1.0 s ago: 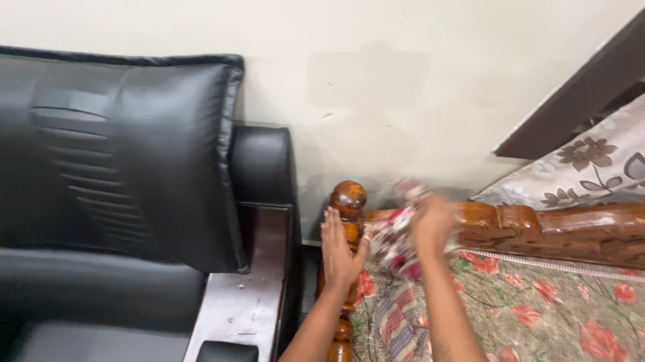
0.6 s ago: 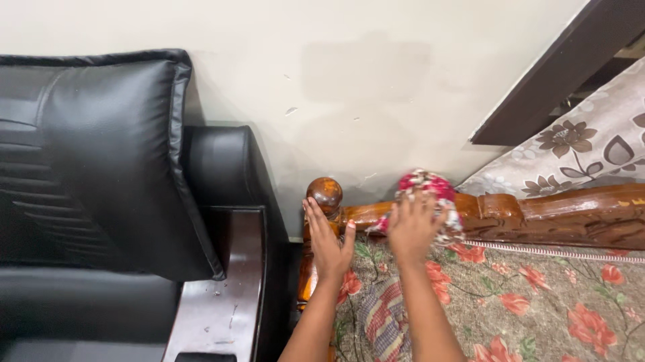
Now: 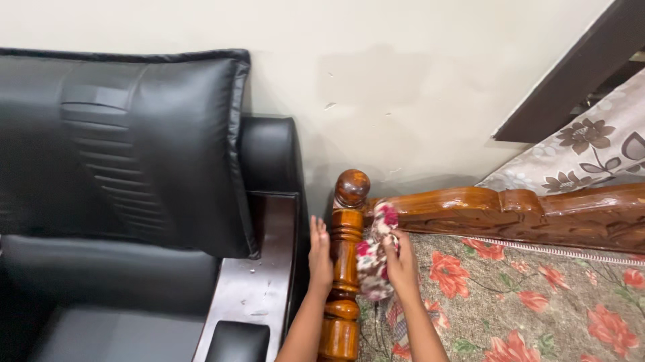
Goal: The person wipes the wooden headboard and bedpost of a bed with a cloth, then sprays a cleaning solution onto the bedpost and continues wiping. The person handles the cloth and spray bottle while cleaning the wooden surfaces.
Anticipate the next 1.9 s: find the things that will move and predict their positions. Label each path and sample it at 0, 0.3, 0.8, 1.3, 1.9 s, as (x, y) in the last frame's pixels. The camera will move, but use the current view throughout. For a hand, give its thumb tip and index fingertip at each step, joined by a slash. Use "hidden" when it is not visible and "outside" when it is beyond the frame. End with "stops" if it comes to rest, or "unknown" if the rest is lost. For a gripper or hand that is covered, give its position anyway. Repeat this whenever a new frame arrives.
red and white patterned cloth: (376, 251) (346, 220) (336, 251) (341, 263) (346, 268)
left hand: (323, 232)/(312, 217) (341, 243)/(321, 224) (330, 276)/(323, 269) (354, 282)/(321, 269) (355, 288)/(329, 275)
right hand: (380, 247)/(390, 232) (336, 237)/(361, 219) (332, 284)/(325, 265) (343, 299)/(376, 273) (356, 297)/(378, 279)

